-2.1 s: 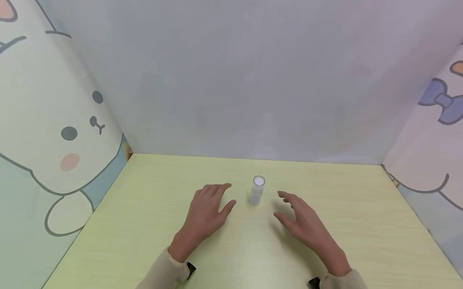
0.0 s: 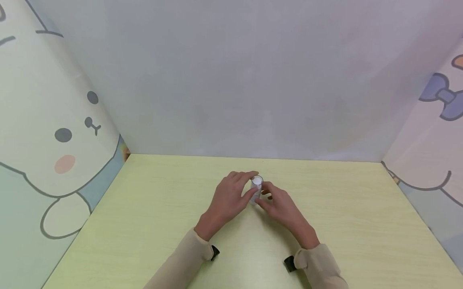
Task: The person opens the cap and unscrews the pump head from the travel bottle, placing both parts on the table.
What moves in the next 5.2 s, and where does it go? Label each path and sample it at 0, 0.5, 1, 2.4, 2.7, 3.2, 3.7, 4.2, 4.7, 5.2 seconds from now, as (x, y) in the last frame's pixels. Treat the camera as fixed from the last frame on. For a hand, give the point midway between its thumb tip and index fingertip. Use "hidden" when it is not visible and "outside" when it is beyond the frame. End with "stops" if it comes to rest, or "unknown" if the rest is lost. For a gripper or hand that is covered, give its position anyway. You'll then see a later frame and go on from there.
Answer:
small clear travel bottle: (256, 196) (255, 196) (259, 194) (266, 195) (267, 196) (267, 194) stops
clear plastic cap: (258, 182) (255, 182) (249, 183) (246, 189) (247, 188) (244, 191) (245, 191) (244, 192) (245, 190) (241, 190)
white pump head: (258, 183) (255, 183) (251, 184) (249, 189) stops
left hand: (258, 184) (256, 184) (255, 185) (256, 195) stops

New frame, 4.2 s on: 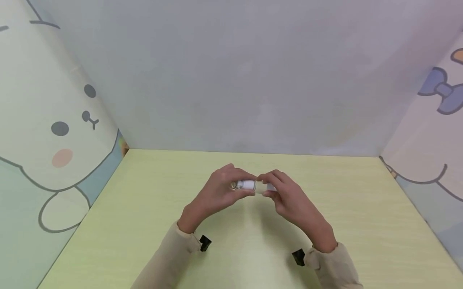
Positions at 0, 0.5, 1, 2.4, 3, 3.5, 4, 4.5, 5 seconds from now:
clear plastic cap: (243, 185) (244, 184) (241, 184) (239, 178) (232, 176) (219, 176) (210, 182) (205, 187) (204, 189)
white pump head: (247, 185) (249, 183) (247, 183) (252, 185) (254, 185) stops
left hand: (255, 191) (258, 189) (256, 188) (247, 185) (237, 182) (225, 182) (211, 189) (205, 191) (203, 195)

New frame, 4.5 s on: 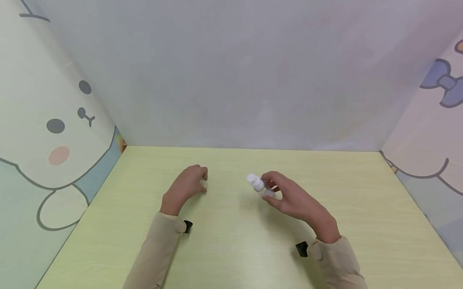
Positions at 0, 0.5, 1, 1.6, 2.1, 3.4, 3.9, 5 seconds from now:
left hand: (203, 188) (202, 192) (204, 192) (206, 187) (215, 180) (242, 176) (250, 182) (255, 191)

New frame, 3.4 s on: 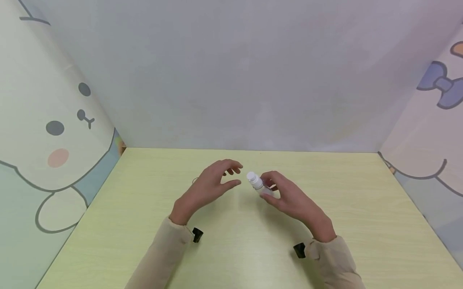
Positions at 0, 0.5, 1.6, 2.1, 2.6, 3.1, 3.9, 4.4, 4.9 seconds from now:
left hand: (241, 178) (249, 183) (255, 192) (259, 194) (263, 192) (267, 189) (267, 187) (262, 187) (260, 191)

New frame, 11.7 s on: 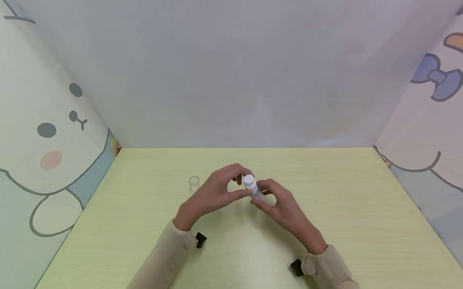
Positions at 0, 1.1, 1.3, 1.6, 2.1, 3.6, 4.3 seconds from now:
small clear travel bottle: (258, 195) (257, 191) (257, 191) (258, 191) (257, 191) (257, 192) (255, 184)
white pump head: (250, 182) (238, 172) (238, 174) (237, 179) (239, 183) (235, 184) (235, 186)
left hand: (253, 191) (241, 174) (241, 176) (241, 179) (239, 184) (234, 184) (224, 196)
right hand: (253, 198) (255, 196) (255, 196) (255, 196) (255, 197) (255, 196) (252, 187)

